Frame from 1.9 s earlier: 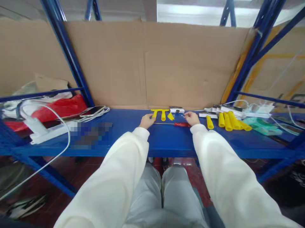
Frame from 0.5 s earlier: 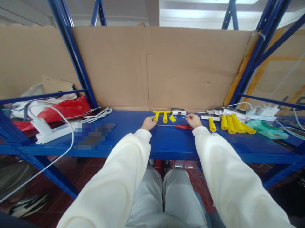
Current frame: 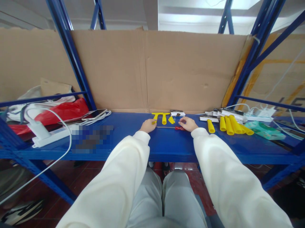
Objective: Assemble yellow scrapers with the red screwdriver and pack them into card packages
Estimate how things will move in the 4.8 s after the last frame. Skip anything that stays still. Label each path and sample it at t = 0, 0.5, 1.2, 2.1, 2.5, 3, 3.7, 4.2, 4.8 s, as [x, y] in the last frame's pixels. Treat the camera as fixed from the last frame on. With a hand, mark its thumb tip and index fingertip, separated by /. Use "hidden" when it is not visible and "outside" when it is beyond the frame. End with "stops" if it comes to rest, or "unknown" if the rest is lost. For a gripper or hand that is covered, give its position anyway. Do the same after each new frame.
yellow T-shaped scraper body: [156, 118] [154, 118] [148, 122] [142, 126] [145, 124] [149, 124] [153, 124] stops
grey metal scraper blade: hidden hidden [187, 119] [187, 119] [187, 119] [180, 118] [167, 116] stops
left hand: [155, 124]/[157, 120] [151, 120]/[151, 121] [152, 124]/[154, 121] [148, 123]/[150, 121] [152, 120]/[153, 118] [157, 121]/[158, 119] [159, 121]/[161, 117] [160, 122]/[163, 117] [163, 123]/[167, 118]
right hand: [179, 122]/[178, 121] [182, 123]/[181, 122] [190, 120]/[188, 119] [185, 118]/[192, 119] [185, 117]/[192, 119] unknown

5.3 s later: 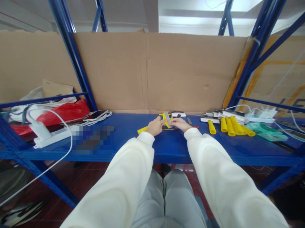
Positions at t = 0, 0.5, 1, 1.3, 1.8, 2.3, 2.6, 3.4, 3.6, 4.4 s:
grey metal scraper blade: [168, 118] [171, 120] [173, 122] [174, 122] [172, 119] [167, 120] [167, 119] [168, 121] stops
small yellow clamp plate: [172, 121] [172, 121] [172, 121] [172, 121] [172, 121] [172, 121] [172, 120] [172, 120] [172, 120] [181, 116]
right hand: [166, 123]/[170, 124] [170, 116]/[172, 120] [169, 116]/[173, 120] [169, 116]/[172, 120] [172, 115]/[173, 119] [174, 120]/[173, 122] [173, 122]/[173, 120] [173, 122]/[172, 120] [173, 122]/[172, 120] [180, 110]/[180, 112]

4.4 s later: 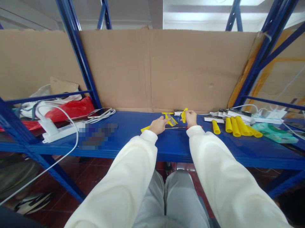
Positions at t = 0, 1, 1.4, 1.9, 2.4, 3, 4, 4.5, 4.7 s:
small yellow clamp plate: [184, 115] [174, 116] [171, 120] [170, 121] [171, 121] [171, 122] [173, 124] stops
left hand: [166, 122]/[170, 119] [166, 123]/[168, 116] [166, 123]/[168, 115] [167, 123]/[168, 115] [167, 123]/[171, 115] [167, 123]/[171, 120] [169, 126]/[173, 124] stops
right hand: [183, 109]/[183, 111] [172, 113]/[173, 115] [168, 115]/[171, 118] [167, 116]/[172, 119] unknown

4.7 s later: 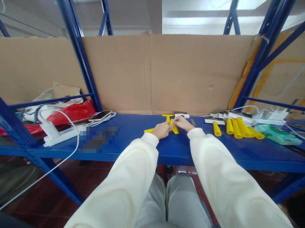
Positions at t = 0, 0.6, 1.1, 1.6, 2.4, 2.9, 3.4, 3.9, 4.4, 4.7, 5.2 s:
small yellow clamp plate: [174, 127] [174, 127] [172, 124] [171, 124] [170, 121] stops
left hand: [170, 128]/[174, 126] [171, 128]/[174, 126] [167, 125]/[171, 122] [167, 127]/[168, 120] [164, 125]/[167, 117] [162, 123]/[164, 116] [162, 124]/[165, 117] stops
right hand: [173, 122]/[172, 123] [173, 121]/[173, 117] [170, 124]/[169, 121] [168, 125]/[168, 123] [177, 118]/[175, 116] [190, 124]/[186, 121] [190, 125]/[186, 124] stops

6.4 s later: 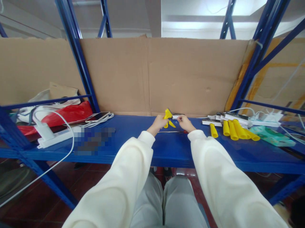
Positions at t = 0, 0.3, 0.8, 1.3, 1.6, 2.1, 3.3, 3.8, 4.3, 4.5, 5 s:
yellow T-shaped scraper body: [163, 121] [162, 125] [162, 127] [162, 127] [162, 127] [162, 127] [151, 127] stops
small yellow clamp plate: [168, 113] [167, 116] [166, 116] [167, 116] [167, 116] [167, 116] [155, 117] [155, 120] stops
left hand: [167, 121]/[169, 121] [167, 125]/[168, 124] [168, 124]/[169, 122] [168, 124]/[169, 122] [168, 124]/[168, 122] [168, 124]/[168, 122] [157, 123]/[158, 122] [157, 126]/[157, 125] stops
right hand: [178, 119]/[176, 120] [173, 119]/[171, 121] [172, 120]/[170, 121] [171, 119]/[171, 121] [170, 119]/[171, 117] [168, 119]/[170, 116] [180, 127]/[182, 128] [182, 134]/[183, 132] unknown

